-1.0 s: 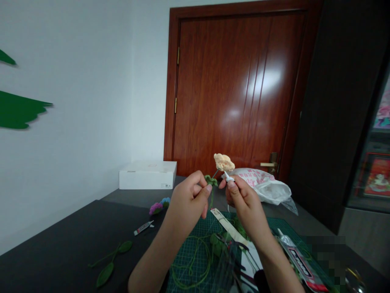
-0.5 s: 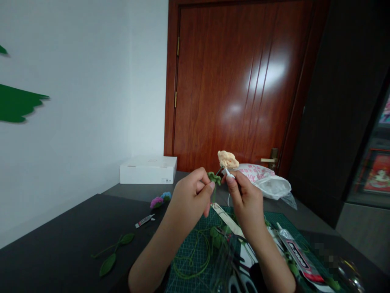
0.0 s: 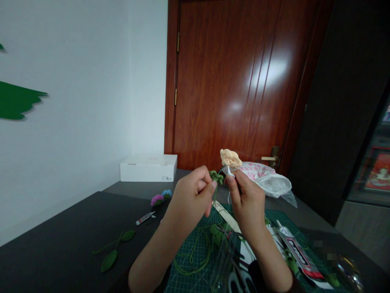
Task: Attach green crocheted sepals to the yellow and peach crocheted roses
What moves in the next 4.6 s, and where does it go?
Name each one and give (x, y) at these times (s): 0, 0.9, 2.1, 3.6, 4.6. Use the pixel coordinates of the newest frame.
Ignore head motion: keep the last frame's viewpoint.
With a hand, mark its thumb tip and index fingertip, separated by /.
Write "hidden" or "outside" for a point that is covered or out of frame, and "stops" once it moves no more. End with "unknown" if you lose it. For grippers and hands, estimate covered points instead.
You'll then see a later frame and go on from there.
left hand: (216, 184)/(211, 192) (218, 182)/(213, 192) (216, 182)/(210, 191) (208, 185)/(206, 194) (197, 181)/(201, 190)

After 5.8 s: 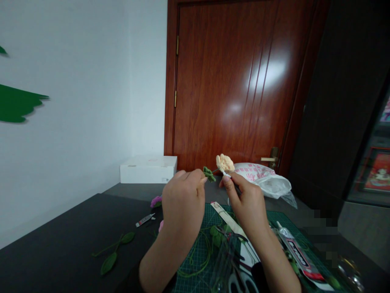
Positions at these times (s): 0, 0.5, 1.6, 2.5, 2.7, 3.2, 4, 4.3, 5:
left hand: (199, 179)/(203, 183) (200, 178)/(204, 182) (203, 178)/(206, 186) (205, 177)/(209, 189) (206, 177)/(210, 188) (207, 177)/(211, 189) (204, 174)/(206, 185) (206, 175)/(208, 185) (207, 176)/(208, 190)
right hand: (226, 177)/(222, 187) (226, 178)/(223, 189) (226, 177)/(222, 188) (227, 176)/(221, 187) (227, 176)/(221, 186) (229, 173)/(225, 184) (231, 175)/(239, 184) (227, 174)/(224, 187) (229, 178)/(228, 180)

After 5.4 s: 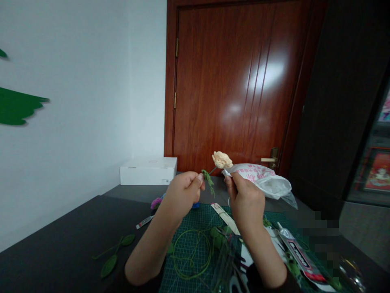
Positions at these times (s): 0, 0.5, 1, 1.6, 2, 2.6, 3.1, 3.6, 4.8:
peach crocheted rose on wire stem: (222, 160) (221, 157) (226, 160) (229, 162) (230, 162) (228, 161) stops
green crocheted sepal: (207, 176) (207, 174) (211, 177) stops
left hand: (203, 175)/(204, 189) (203, 175)/(207, 184) (207, 179)/(211, 187) (211, 182)/(212, 190) (213, 184)/(214, 191) (212, 183)/(210, 189) (214, 189)/(212, 189) stops
right hand: (228, 178)/(228, 182) (226, 179)/(222, 175) (230, 177)/(227, 184) (234, 178)/(231, 189) (234, 177)/(231, 188) (232, 179)/(226, 188) stops

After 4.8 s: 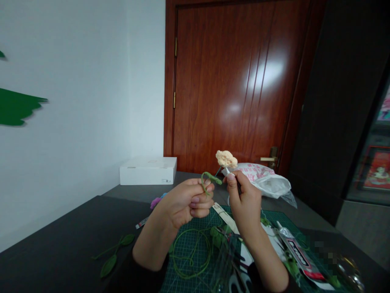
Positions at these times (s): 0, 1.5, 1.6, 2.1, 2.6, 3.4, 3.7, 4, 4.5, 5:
peach crocheted rose on wire stem: (226, 159) (227, 160) (228, 158) (227, 162) (225, 158) (220, 154) (202, 143) (205, 144) (213, 146) (237, 162)
green crocheted sepal: (213, 177) (215, 177) (215, 176) (215, 179) (216, 177) (211, 171) (196, 162) (194, 163) (205, 167) (221, 176)
small white glue tube: (229, 173) (227, 171) (227, 170) (230, 171) (230, 170) (229, 171) (214, 186) (203, 215) (211, 223) (211, 223)
left hand: (215, 189)/(210, 191) (215, 185)/(214, 190) (215, 185)/(213, 191) (214, 182)/(210, 192) (213, 186)/(210, 188) (208, 184)/(202, 183) (195, 169)/(197, 174) (197, 169)/(200, 173) (209, 173)/(209, 178) (224, 181)/(222, 184)
right hand: (230, 176)/(225, 185) (230, 170)/(226, 184) (229, 170)/(226, 184) (234, 170)/(233, 180) (232, 169)/(229, 184) (229, 174)/(225, 180) (216, 189)/(211, 191) (201, 213)/(202, 208) (211, 186)/(207, 188) (212, 183)/(216, 173)

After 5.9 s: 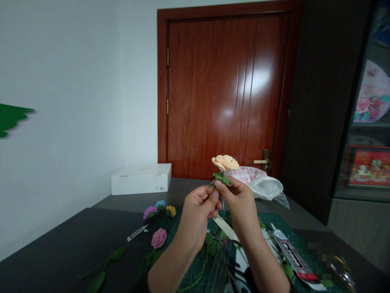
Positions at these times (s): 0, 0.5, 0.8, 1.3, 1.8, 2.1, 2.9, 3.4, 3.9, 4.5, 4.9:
peach crocheted rose on wire stem: (225, 163) (227, 165) (231, 168) (228, 164) (219, 168) (208, 171) (213, 170) (204, 171) (208, 175) (200, 173) (199, 171)
green crocheted sepal: (221, 178) (225, 178) (231, 178) (227, 174) (219, 176) (211, 180) (215, 179) (206, 179) (205, 182) (197, 179) (196, 178)
left hand: (223, 192)/(220, 199) (227, 196)/(223, 204) (230, 199)/(229, 204) (228, 196)/(225, 205) (204, 186)/(207, 185) (201, 184)/(205, 182) (202, 183)/(201, 184) (209, 184)/(210, 188) (209, 187)/(206, 190) (201, 182)/(199, 189) (197, 180)/(199, 186)
right hand: (215, 182)/(214, 183) (220, 181)/(218, 183) (225, 179)/(224, 181) (218, 181)/(216, 179) (215, 180)/(210, 194) (207, 186)/(209, 210) (212, 184)/(209, 203) (202, 191)/(200, 206) (207, 185)/(212, 188) (208, 190)/(208, 193) (216, 182)/(215, 186)

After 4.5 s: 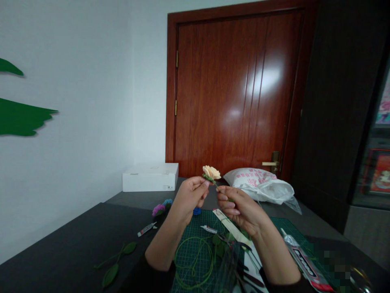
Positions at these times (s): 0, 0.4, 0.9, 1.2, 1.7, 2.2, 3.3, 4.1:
peach crocheted rose on wire stem: (211, 173) (210, 171) (216, 175) (220, 175) (223, 174) (217, 171) (220, 172) (220, 174)
green crocheted sepal: (209, 179) (208, 178) (214, 182) (217, 182) (218, 180) (212, 178) (217, 180) (217, 181)
left hand: (212, 182)/(210, 188) (209, 180)/(210, 186) (216, 186)/(219, 194) (219, 184)/(215, 186) (218, 182)/(217, 189) (213, 179)/(212, 183) (219, 180)/(219, 191) (221, 185)/(216, 190)
right hand: (220, 190)/(219, 193) (229, 182)/(227, 186) (224, 186)/(224, 188) (222, 188)/(225, 190) (222, 186)/(225, 192) (229, 180)/(232, 189) (226, 182)/(229, 186) (226, 183)/(229, 188)

